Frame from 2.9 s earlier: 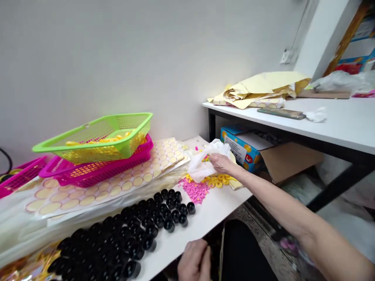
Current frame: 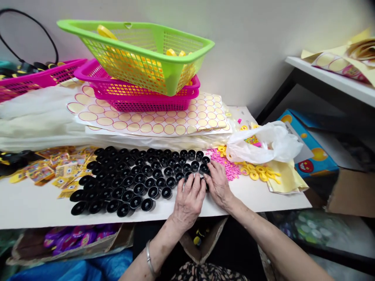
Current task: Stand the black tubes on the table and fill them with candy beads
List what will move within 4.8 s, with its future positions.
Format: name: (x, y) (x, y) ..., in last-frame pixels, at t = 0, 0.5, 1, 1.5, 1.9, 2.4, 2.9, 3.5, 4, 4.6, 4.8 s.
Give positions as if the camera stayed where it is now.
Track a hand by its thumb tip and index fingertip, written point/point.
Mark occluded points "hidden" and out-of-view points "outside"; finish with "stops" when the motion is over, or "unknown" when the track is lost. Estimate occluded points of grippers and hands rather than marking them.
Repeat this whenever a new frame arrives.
black plastic tube: hidden hidden hidden (198, 177) (206, 185) (209, 183) stops
small pink scoop: hidden hidden hidden hidden hidden hidden (254, 138) (251, 136) (217, 144) (202, 144) (212, 142)
left hand: (202, 192)/(205, 183) (197, 182)/(197, 173) (191, 195)/(196, 189) (181, 211)/(185, 206) (210, 192)/(204, 180) (210, 185)/(210, 179) (211, 185)/(211, 179) (211, 184)/(209, 176) (211, 187)/(210, 177) stops
right hand: (207, 175)/(206, 164) (204, 165)/(203, 158) (198, 183)/(197, 177) (201, 182)/(200, 178) (207, 194)/(206, 184) (262, 142)/(256, 141) (259, 141)/(251, 140) (251, 140)/(246, 136) (217, 147)/(216, 146) (205, 151)/(205, 152) (213, 144)/(211, 146)

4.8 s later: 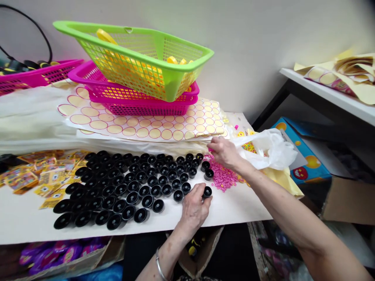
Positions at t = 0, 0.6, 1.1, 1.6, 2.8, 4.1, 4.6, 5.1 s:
small pink scoop: (210, 148) (244, 148) (248, 144) (194, 153) (246, 146) (252, 146) (244, 146) (215, 158)
right hand: (211, 151)/(209, 153) (245, 150)/(240, 148) (248, 147)/(248, 143) (196, 155)/(193, 157) (246, 150)/(243, 149) (249, 149)/(246, 146) (244, 150)/(241, 148) (218, 161)/(215, 160)

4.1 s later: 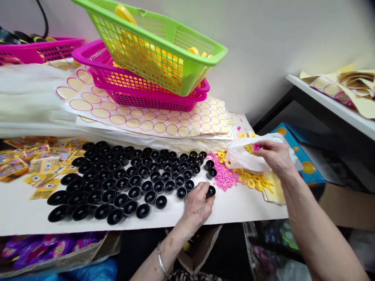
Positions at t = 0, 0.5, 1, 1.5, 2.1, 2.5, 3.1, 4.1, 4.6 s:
small pink scoop: (256, 148) (246, 148) (220, 157) (210, 157) (234, 151) (250, 148) (218, 167) (240, 155) (251, 149)
right hand: (253, 150)/(250, 147) (247, 151)/(243, 149) (224, 160)/(220, 158) (214, 164)/(214, 166) (250, 154)/(246, 153) (249, 151)/(247, 148) (225, 169)/(220, 173) (248, 154)/(245, 154) (250, 153)/(251, 147)

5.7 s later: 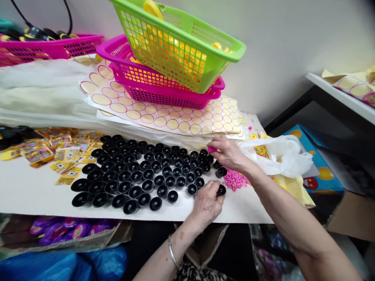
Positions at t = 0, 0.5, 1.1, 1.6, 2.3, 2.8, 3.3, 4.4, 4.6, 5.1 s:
small pink scoop: (212, 149) (228, 151) (254, 153) (211, 164) (219, 162) (241, 156) (262, 149) (268, 148) (259, 145) (208, 157)
left hand: (221, 196)/(223, 189) (222, 194)/(224, 185) (222, 194)/(223, 183) (214, 196)/(214, 186) (204, 195)/(207, 190) stops
right hand: (215, 152)/(211, 153) (261, 157)/(258, 156) (249, 159)/(251, 152) (215, 166)/(211, 169) (224, 163)/(220, 166) (256, 155)/(251, 151) (261, 151)/(261, 147) (266, 150)/(265, 147) (255, 149)/(257, 143) (211, 159)/(208, 161)

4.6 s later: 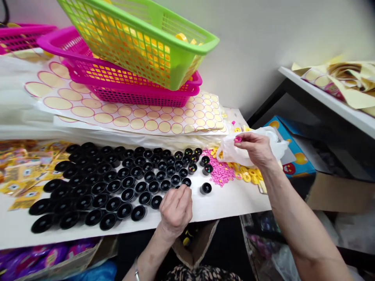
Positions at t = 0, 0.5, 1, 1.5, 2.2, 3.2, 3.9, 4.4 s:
small pink scoop: (238, 140) (191, 157) (215, 146) (238, 145) (216, 151) (245, 145) (220, 154) (189, 170)
left hand: (188, 195)/(192, 189) (188, 196)/(191, 190) (187, 196)/(191, 190) (187, 195)/(191, 190) (188, 196)/(192, 190) (186, 199)/(191, 192) (171, 182)/(168, 170) (173, 183)/(169, 174)
right hand: (235, 144)/(236, 138) (194, 159)/(192, 161) (217, 148)/(214, 148) (239, 150)/(236, 149) (215, 155)/(214, 150) (244, 149)/(242, 147) (219, 160)/(218, 153) (188, 173)/(187, 176)

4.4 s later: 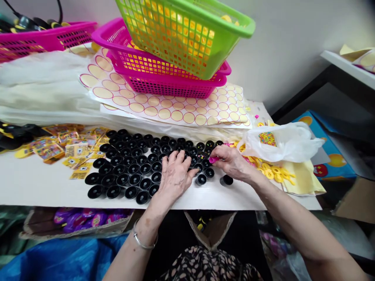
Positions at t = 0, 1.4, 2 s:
small pink scoop: (213, 159) (223, 157) hidden
right hand: (212, 161)/(210, 164) (224, 160)/(220, 158) (217, 160)/(214, 162)

